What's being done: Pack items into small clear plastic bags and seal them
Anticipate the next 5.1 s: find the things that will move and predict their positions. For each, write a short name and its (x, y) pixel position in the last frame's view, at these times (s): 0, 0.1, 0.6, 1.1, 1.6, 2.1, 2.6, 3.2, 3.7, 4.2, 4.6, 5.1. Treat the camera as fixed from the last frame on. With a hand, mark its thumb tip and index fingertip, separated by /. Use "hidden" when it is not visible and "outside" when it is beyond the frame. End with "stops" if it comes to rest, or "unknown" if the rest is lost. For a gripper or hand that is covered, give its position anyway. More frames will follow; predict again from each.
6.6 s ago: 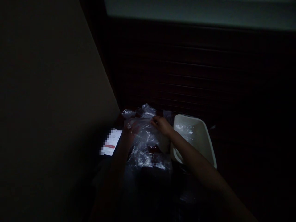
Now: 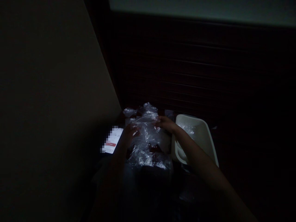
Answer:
left hand: (139, 128)/(137, 125) (138, 127)/(136, 124) (137, 127)/(134, 126) (138, 127)/(136, 124) (136, 128)/(135, 126) (137, 126)/(136, 124) (137, 127)/(134, 123) (137, 127)/(134, 123) (141, 130)/(139, 121) (147, 132)/(148, 132) (144, 129)/(146, 129) (146, 129)/(147, 127)
right hand: (154, 125)/(154, 122) (154, 125)/(155, 122) (156, 124)/(155, 122) (156, 121)/(156, 120) (159, 120)/(156, 120) (155, 118)/(155, 120) (155, 120)/(155, 115) (157, 118)/(157, 117) (157, 118)/(156, 117) (153, 122)/(151, 120) (152, 122)/(149, 120) (148, 129)/(146, 128)

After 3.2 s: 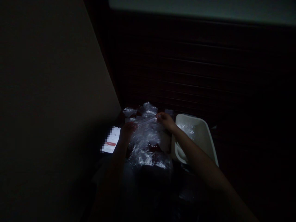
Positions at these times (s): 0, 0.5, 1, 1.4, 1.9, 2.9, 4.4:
left hand: (136, 126)/(133, 123) (141, 129)/(139, 121) (147, 132)/(148, 132) (144, 129)/(145, 129) (145, 128)/(147, 127) (146, 129)/(146, 127) (144, 128)/(143, 125)
right hand: (157, 117)/(157, 117) (157, 118)/(155, 117) (153, 121)/(150, 119) (152, 122)/(149, 119) (148, 129)/(146, 127) (152, 120)/(152, 121) (151, 122)/(154, 124)

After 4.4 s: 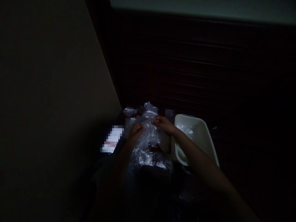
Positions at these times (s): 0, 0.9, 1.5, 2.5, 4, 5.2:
small clear plastic bag: (148, 126) (147, 126) (147, 127) (158, 112) (181, 130) (184, 131)
left hand: (145, 127)/(143, 125) (144, 129)/(141, 124) (143, 129)/(142, 124) (137, 127)/(137, 125) (135, 125)/(135, 126) (135, 125)/(135, 125)
right hand: (151, 122)/(154, 124) (150, 126)/(152, 127) (151, 129)/(152, 129) (159, 112)/(159, 113) (178, 130)/(178, 125) unknown

